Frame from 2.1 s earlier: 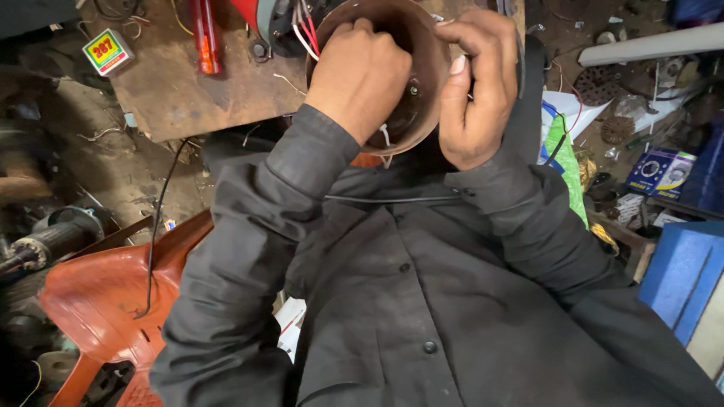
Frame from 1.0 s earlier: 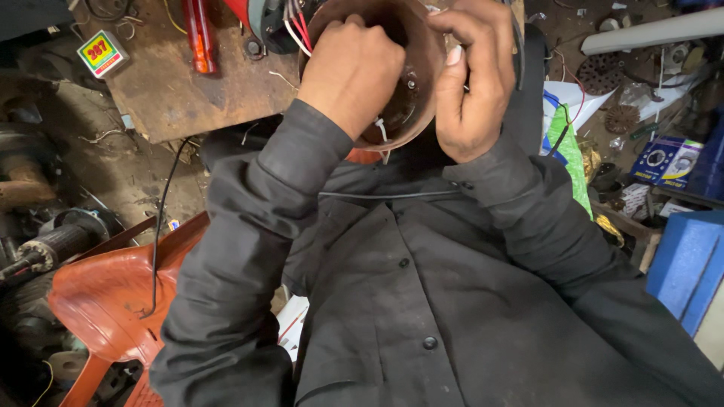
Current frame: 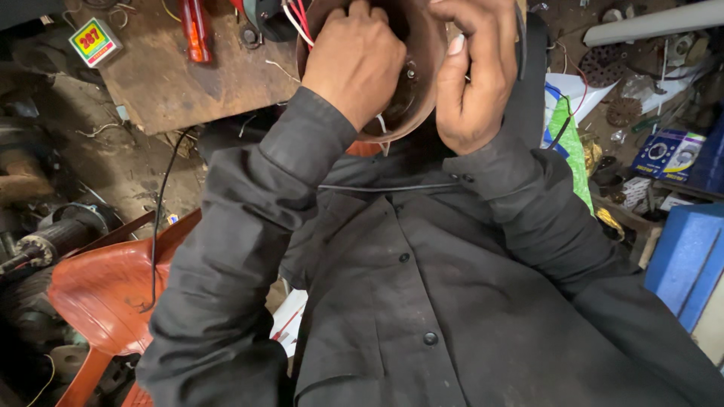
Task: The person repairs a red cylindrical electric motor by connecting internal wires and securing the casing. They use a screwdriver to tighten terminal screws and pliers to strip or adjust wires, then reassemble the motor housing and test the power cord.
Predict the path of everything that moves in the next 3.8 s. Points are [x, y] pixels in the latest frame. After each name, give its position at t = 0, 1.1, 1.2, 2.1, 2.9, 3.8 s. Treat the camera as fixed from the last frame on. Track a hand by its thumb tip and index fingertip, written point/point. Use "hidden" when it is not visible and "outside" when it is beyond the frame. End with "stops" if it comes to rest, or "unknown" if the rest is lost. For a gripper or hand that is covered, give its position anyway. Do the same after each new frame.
red cylindrical motor casing: [376, 62] [375, 59] [374, 59] [378, 62] [381, 63] [387, 53]
left hand: [387, 51]/[377, 54] [376, 49]/[377, 45] [378, 49]/[377, 48] [376, 54]/[381, 48] [377, 50]/[383, 33] [366, 51]/[370, 31]
right hand: [461, 40]/[443, 6] [459, 37]/[457, 9] [459, 40]/[454, 14] [462, 38]/[461, 3] [463, 34]/outside [464, 18]/outside

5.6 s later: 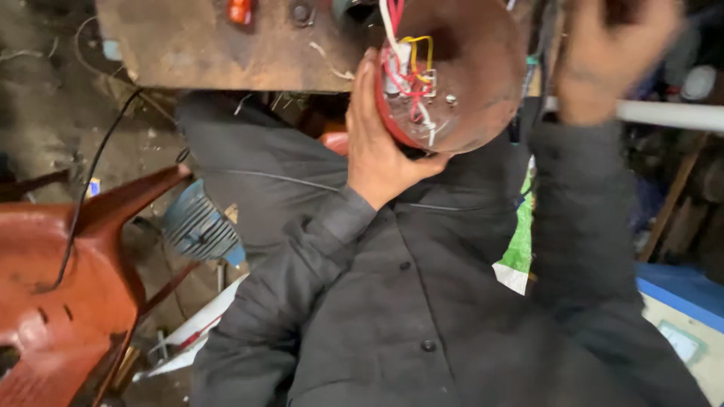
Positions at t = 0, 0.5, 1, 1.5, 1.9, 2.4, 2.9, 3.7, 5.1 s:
red cylindrical motor casing: [449, 74] [447, 77] [443, 80] [457, 82] [466, 87] [475, 92] [468, 89] [462, 96] [446, 91]
red, white and yellow motor wires: [409, 59] [406, 56] [405, 62] [425, 69] [433, 74] [442, 65] [433, 60] [424, 63] [419, 66]
left hand: [448, 149]/[366, 67] [452, 147]/[367, 64] [448, 148]/[364, 64] [462, 158]/[397, 116] [434, 116]/[422, 107] [447, 103]/[433, 96] [439, 94]/[427, 84] [425, 93]/[413, 91] [423, 90]/[411, 86]
right hand: outside [430, 93]/[440, 67] [440, 83]/[430, 68] [446, 80]/[436, 76] [442, 82]/[435, 80] [443, 74]/[436, 67] [441, 73]/[430, 58] [458, 85]/[426, 64] [454, 81]/[433, 70]

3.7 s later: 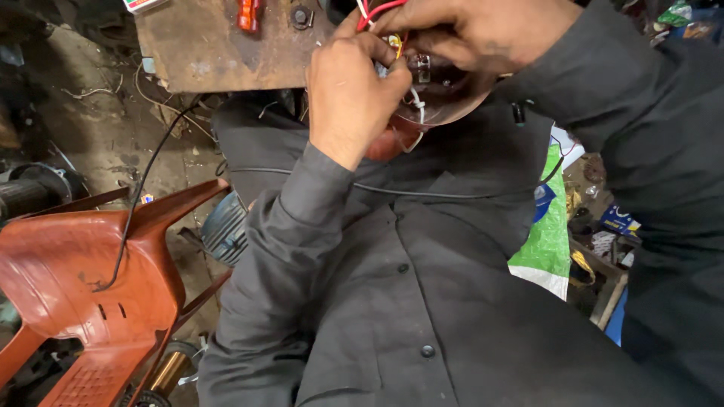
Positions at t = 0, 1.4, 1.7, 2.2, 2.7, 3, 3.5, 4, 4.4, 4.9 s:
red, white and yellow motor wires: [388, 32] [387, 38] [393, 41] [391, 39] [395, 42] [395, 41] [392, 46] [382, 51] [382, 54] [380, 57]
left hand: [398, 65]/[388, 65] [397, 63]/[386, 61] [402, 69]/[391, 59] [400, 60]/[391, 57] [408, 100]/[370, 48] [422, 150]/[340, 53] [406, 144]/[363, 33] [408, 143]/[363, 39] [408, 143]/[361, 41] [409, 144]/[362, 46]
right hand: [420, 49]/[390, 32] [423, 51]/[404, 43] [426, 46]/[413, 40] [427, 53]/[414, 46] [436, 49]/[427, 40] [427, 54]/[418, 43] [435, 79]/[422, 74] [417, 80]/[422, 76] [420, 84]/[424, 79] [422, 85]/[424, 78]

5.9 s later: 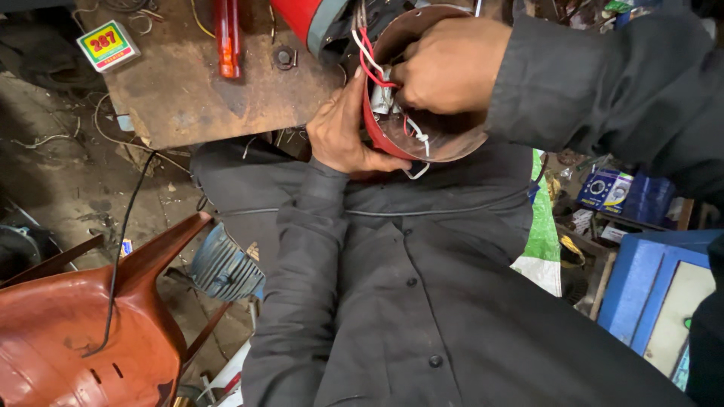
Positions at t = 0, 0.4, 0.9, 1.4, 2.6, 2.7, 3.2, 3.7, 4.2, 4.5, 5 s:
red, white and yellow motor wires: [380, 77] [381, 80] [381, 78] [380, 81] [383, 83] [383, 84] [380, 86] [389, 85] [393, 87] [395, 87] [403, 79]
right hand: [427, 104]/[426, 96] [428, 103]/[431, 94] [424, 102]/[428, 94] [429, 107]/[427, 96] [439, 110]/[427, 99] [442, 109]/[429, 99] [437, 111]/[430, 102] [437, 109]/[430, 100] [445, 109]/[448, 104] [459, 119]/[443, 109] [573, 33]/[579, 30]

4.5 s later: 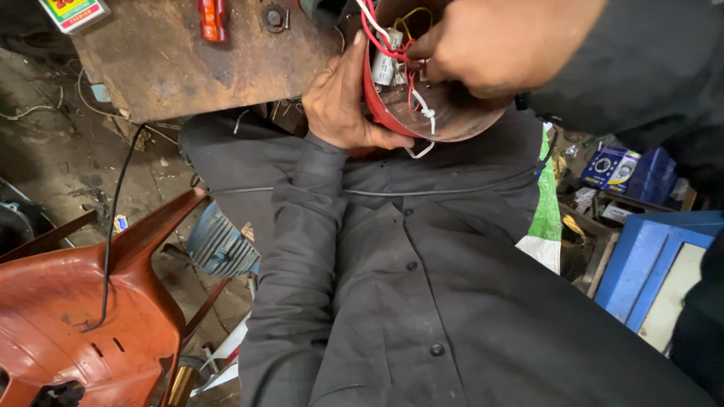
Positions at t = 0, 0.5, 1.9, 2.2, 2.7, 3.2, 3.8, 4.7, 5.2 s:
red cylindrical motor casing: [437, 66] [437, 57] [443, 46] stops
thin clear-handled screwdriver: hidden hidden outside outside [508, 26] [503, 25] [491, 14] [488, 17] [480, 24]
right hand: [468, 90]/[450, 79] outside outside outside [506, 35]/outside [510, 33]/outside [497, 18]/outside [490, 6]/outside outside

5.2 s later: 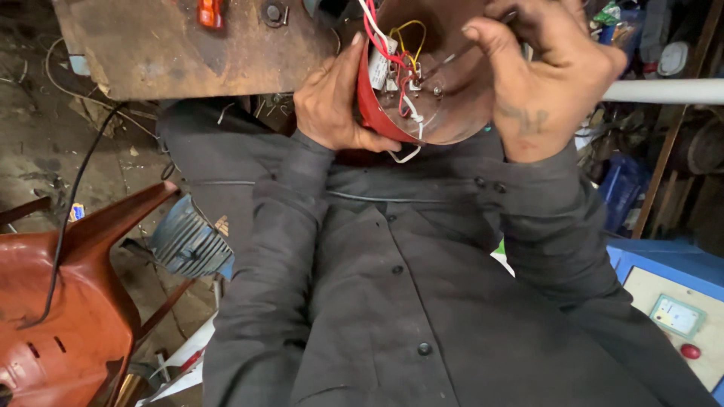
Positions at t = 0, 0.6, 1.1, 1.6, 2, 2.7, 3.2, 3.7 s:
red cylindrical motor casing: [430, 66] [428, 64] [420, 54] [434, 71] stops
red-handled screwdriver: [210, 14] [210, 14] [210, 14] [210, 14] outside outside outside outside
thin clear-handled screwdriver: [466, 47] [452, 42] [448, 32] [462, 37] [481, 26] hidden hidden hidden
left hand: [407, 144]/[352, 37] [407, 144]/[351, 34] [403, 135]/[349, 21] [221, 25]/outside [203, 20]/outside outside outside [505, 13]/outside
right hand: [480, 25]/[495, 12] [489, 8]/[474, 18] outside [473, 20]/outside [460, 47]/outside [450, 48]/outside [459, 39]/outside [462, 37]/outside

